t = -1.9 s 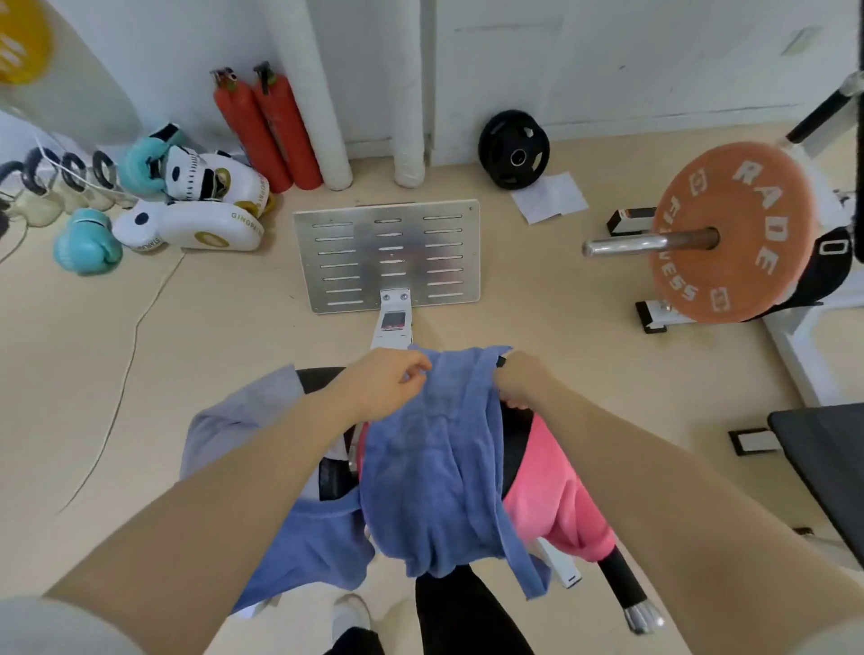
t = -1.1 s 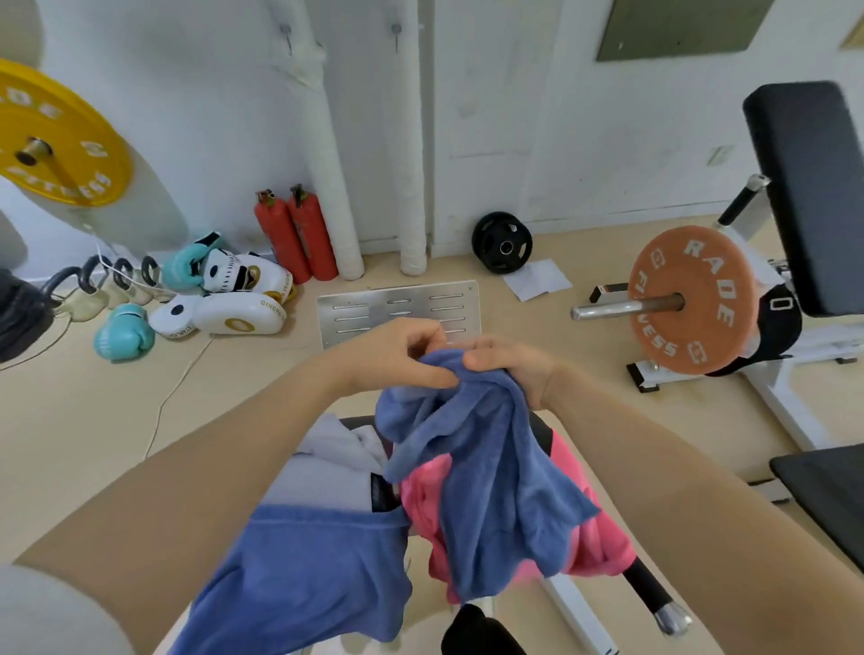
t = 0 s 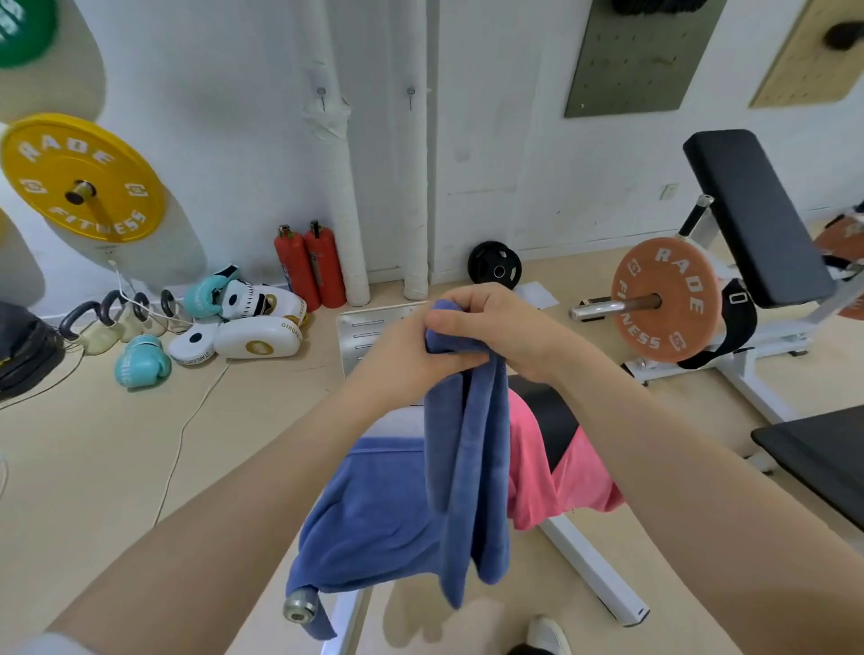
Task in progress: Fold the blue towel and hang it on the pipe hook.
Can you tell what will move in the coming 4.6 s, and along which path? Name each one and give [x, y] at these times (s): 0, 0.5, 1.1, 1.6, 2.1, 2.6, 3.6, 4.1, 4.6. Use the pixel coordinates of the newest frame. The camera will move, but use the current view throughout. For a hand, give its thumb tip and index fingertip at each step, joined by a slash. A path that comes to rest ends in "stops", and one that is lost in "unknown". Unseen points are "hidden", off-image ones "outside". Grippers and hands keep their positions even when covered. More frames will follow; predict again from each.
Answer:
blue towel: [468, 439] [494, 315] [571, 349] [710, 393] [680, 387] [695, 389] [719, 384] [708, 400] [666, 394]
left hand: [488, 344]/[476, 323] [493, 230]/[509, 244] [509, 304]/[499, 312] [663, 304]/[651, 316] [600, 324]/[600, 307] [679, 294]/[662, 262] [668, 284]/[693, 274] [673, 273]/[702, 267] [646, 263]/[681, 257]
right hand: [418, 324]/[424, 338] [498, 345]/[511, 330] [614, 268]/[608, 289] [684, 313]/[679, 308] [729, 311]/[735, 289] [681, 303]/[713, 304] [673, 298]/[686, 269] [681, 329]/[661, 289] [662, 343]/[686, 332]

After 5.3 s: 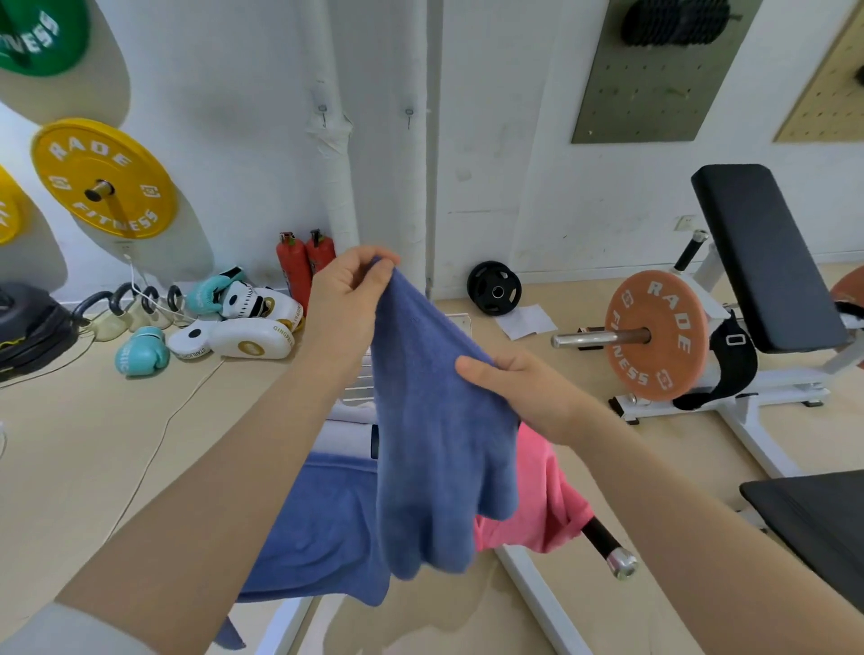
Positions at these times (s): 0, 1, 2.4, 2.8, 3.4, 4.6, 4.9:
blue towel: [435, 425] [300, 391] [367, 418] [356, 422] [315, 456] [466, 636] outside
left hand: [384, 261]/[400, 255] [243, 312]/[263, 310] [277, 356]/[279, 342] [246, 376]/[258, 373] [285, 352]/[298, 340] [475, 477]/[494, 507] [535, 522]/[539, 522]
right hand: [451, 365]/[449, 399] [373, 356]/[393, 381] [457, 350]/[454, 363] [463, 350]/[441, 351] [363, 381]/[338, 357] [456, 510]/[469, 519] [486, 506]/[503, 517]

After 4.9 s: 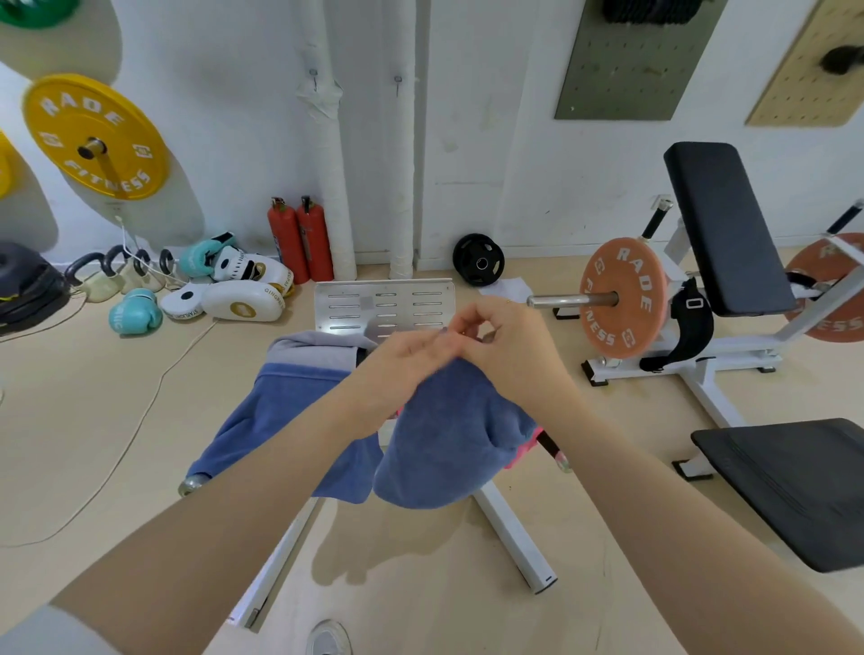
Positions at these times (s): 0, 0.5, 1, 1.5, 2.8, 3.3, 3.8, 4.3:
blue towel: [450, 432] [396, 401] [439, 450] [360, 421] [27, 442] [104, 415] [167, 361] [177, 331]
left hand: [469, 338]/[476, 353] [414, 319]/[431, 319] [376, 352]/[396, 343] [281, 348]/[304, 363] outside [62, 345]/[65, 320] [115, 337]/[129, 326] [97, 253]/[138, 272]
right hand: [437, 334]/[447, 337] [445, 389]/[488, 388] [489, 378]/[507, 380] [396, 332]/[375, 344] [98, 385]/[126, 380] [155, 355]/[194, 329] [236, 334]/[221, 314] [245, 269]/[235, 267]

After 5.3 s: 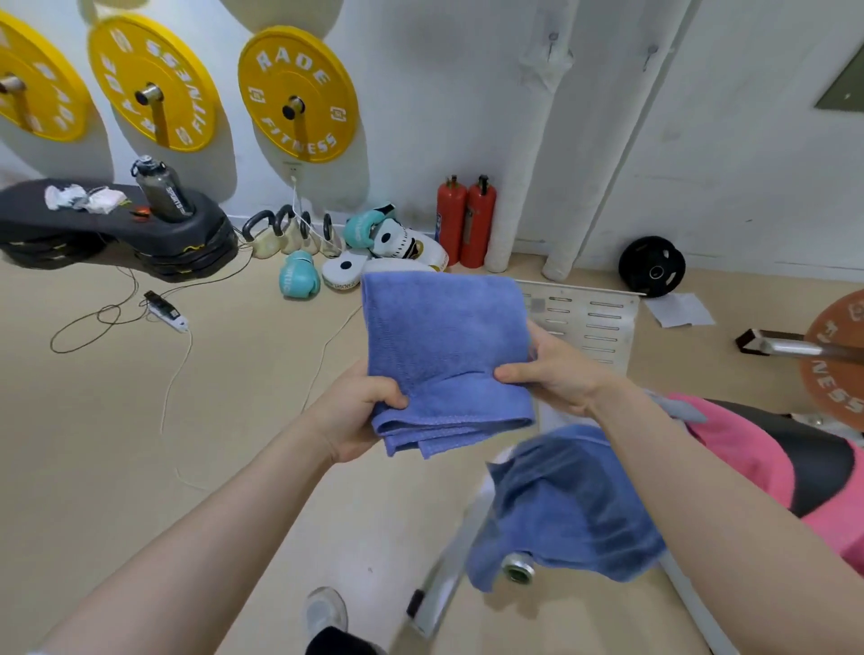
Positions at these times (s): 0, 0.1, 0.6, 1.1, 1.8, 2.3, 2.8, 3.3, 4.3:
blue towel: [445, 358] [393, 330] [390, 265] [484, 125] [527, 76] [546, 95] stops
gray towel: [675, 409] [675, 409] [675, 409] hidden hidden hidden hidden hidden [598, 391]
left hand: [401, 409]/[428, 374] [349, 372]/[364, 352] [334, 212]/[363, 228] [464, 80]/[478, 53] [529, 40]/[530, 43] [545, 63]/[545, 69] [533, 97]/[534, 94] [540, 117]/[541, 123] [662, 316]/[660, 331]
right hand: [479, 380]/[472, 320] [434, 344]/[423, 293] [382, 193]/[380, 191] [470, 71]/[470, 60] [533, 33]/[532, 36] [552, 64]/[554, 73] [550, 86]/[550, 97] [559, 114]/[555, 119] [673, 368]/[670, 366]

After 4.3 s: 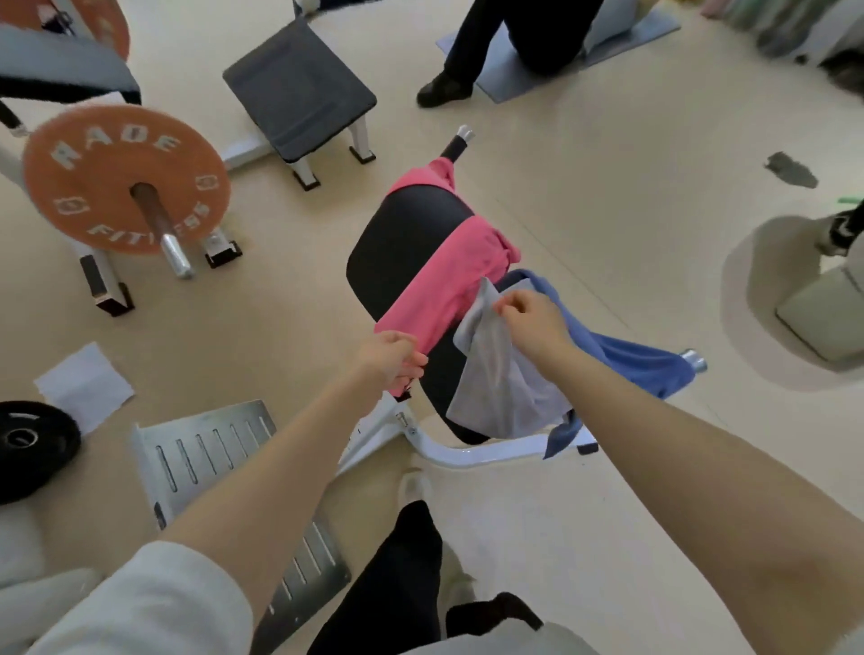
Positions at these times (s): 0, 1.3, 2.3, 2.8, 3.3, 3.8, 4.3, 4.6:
blue towel: [614, 358] [618, 340] [634, 447] outside outside outside outside outside
gray towel: [499, 378] [525, 362] [513, 331] stops
left hand: [408, 347]/[417, 344] [554, 323]/[565, 309] [649, 454]/[615, 442] outside outside outside outside outside
right hand: [512, 306]/[493, 313] [592, 257]/[601, 264] [623, 471]/[645, 499] outside outside outside outside outside

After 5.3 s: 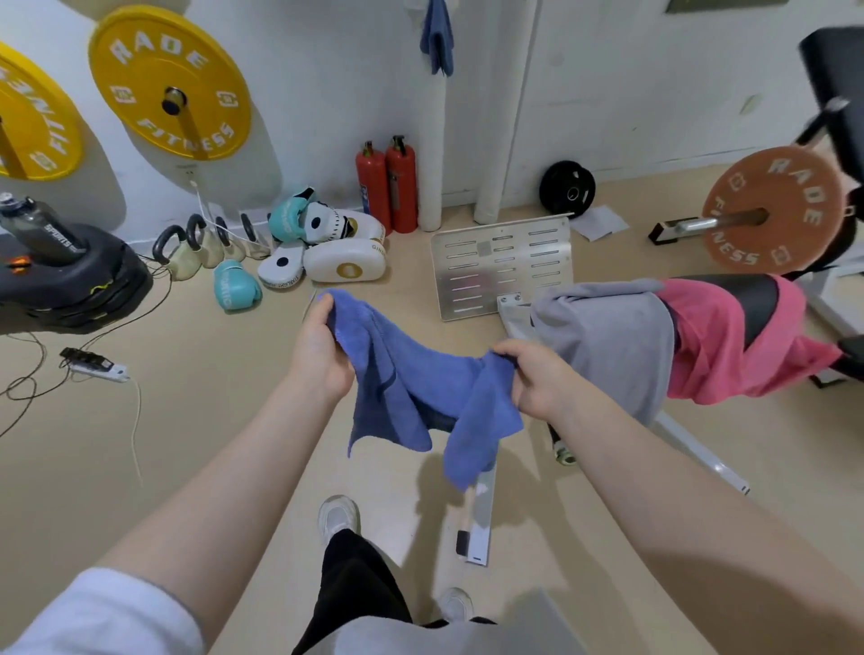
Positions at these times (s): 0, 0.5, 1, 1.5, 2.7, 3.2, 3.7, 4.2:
blue towel: [421, 385] [404, 307] [390, 229] [352, 251] [324, 221] [376, 175] [403, 167] [424, 160]
left hand: [333, 291]/[359, 295] [362, 214]/[381, 218] [378, 174]/[397, 175] [349, 171]/[359, 173] [338, 161]/[347, 167] [376, 114]/[371, 110] [369, 103]/[373, 101] [348, 118]/[361, 119]
right hand: [486, 352]/[500, 355] [435, 248]/[419, 232] [403, 196]/[416, 212] [339, 176]/[336, 173] [337, 160]/[339, 167] [385, 189]/[387, 188] [466, 165]/[464, 167] [458, 110]/[451, 117]

